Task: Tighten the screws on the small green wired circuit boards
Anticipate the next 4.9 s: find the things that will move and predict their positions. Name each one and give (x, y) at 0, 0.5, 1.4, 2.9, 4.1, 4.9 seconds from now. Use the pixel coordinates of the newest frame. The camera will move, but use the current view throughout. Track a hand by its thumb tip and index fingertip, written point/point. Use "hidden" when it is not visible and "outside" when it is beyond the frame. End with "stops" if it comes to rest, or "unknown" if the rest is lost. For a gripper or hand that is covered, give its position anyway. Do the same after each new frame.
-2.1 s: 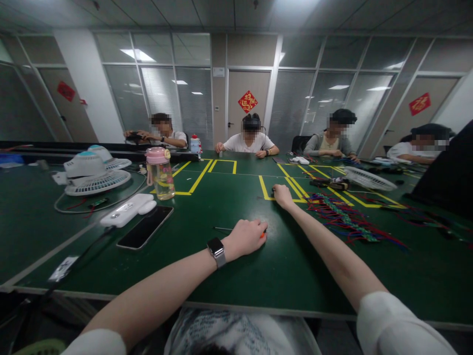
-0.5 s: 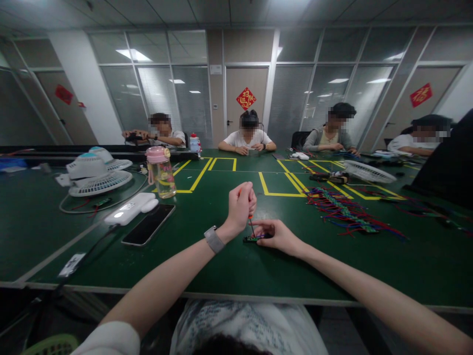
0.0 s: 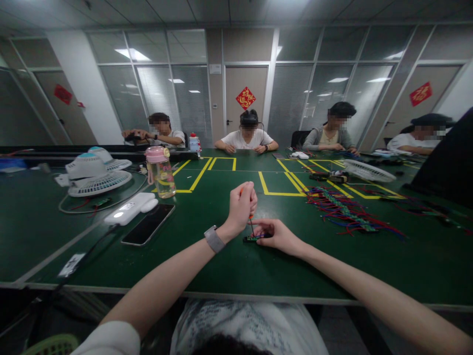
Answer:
orange and black screwdriver: (251, 215) (251, 214) (252, 214) (262, 213) (254, 213) (260, 216)
left hand: (255, 182)/(251, 199) (256, 180)/(252, 198) (257, 179)/(253, 197) (272, 197)/(282, 193) (266, 195)/(270, 190) (268, 197)/(279, 192)
right hand: (256, 245)/(247, 225) (256, 245)/(248, 226) (255, 245)/(247, 225) (255, 244)/(249, 230) (254, 242)/(252, 240) (255, 242)/(252, 239)

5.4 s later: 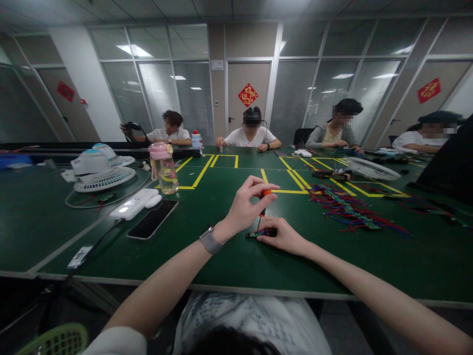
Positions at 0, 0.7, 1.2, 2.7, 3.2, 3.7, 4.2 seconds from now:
left hand: (277, 196)/(281, 191) (270, 191)/(278, 188) (270, 192)/(280, 188) (262, 188)/(269, 180) (263, 188)/(270, 178) (266, 192)/(272, 180) (267, 194)/(274, 183)

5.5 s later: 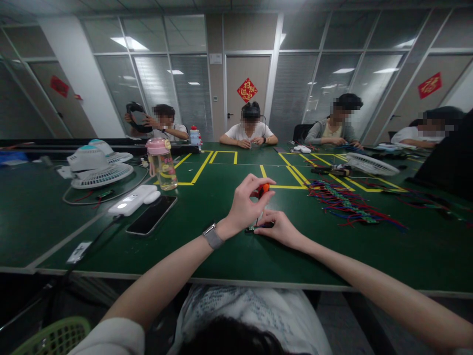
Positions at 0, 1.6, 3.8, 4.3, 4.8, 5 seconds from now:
left hand: (273, 192)/(275, 186) (268, 187)/(273, 178) (264, 185)/(269, 176) stops
right hand: (254, 230)/(254, 229) (289, 219)/(282, 217) unknown

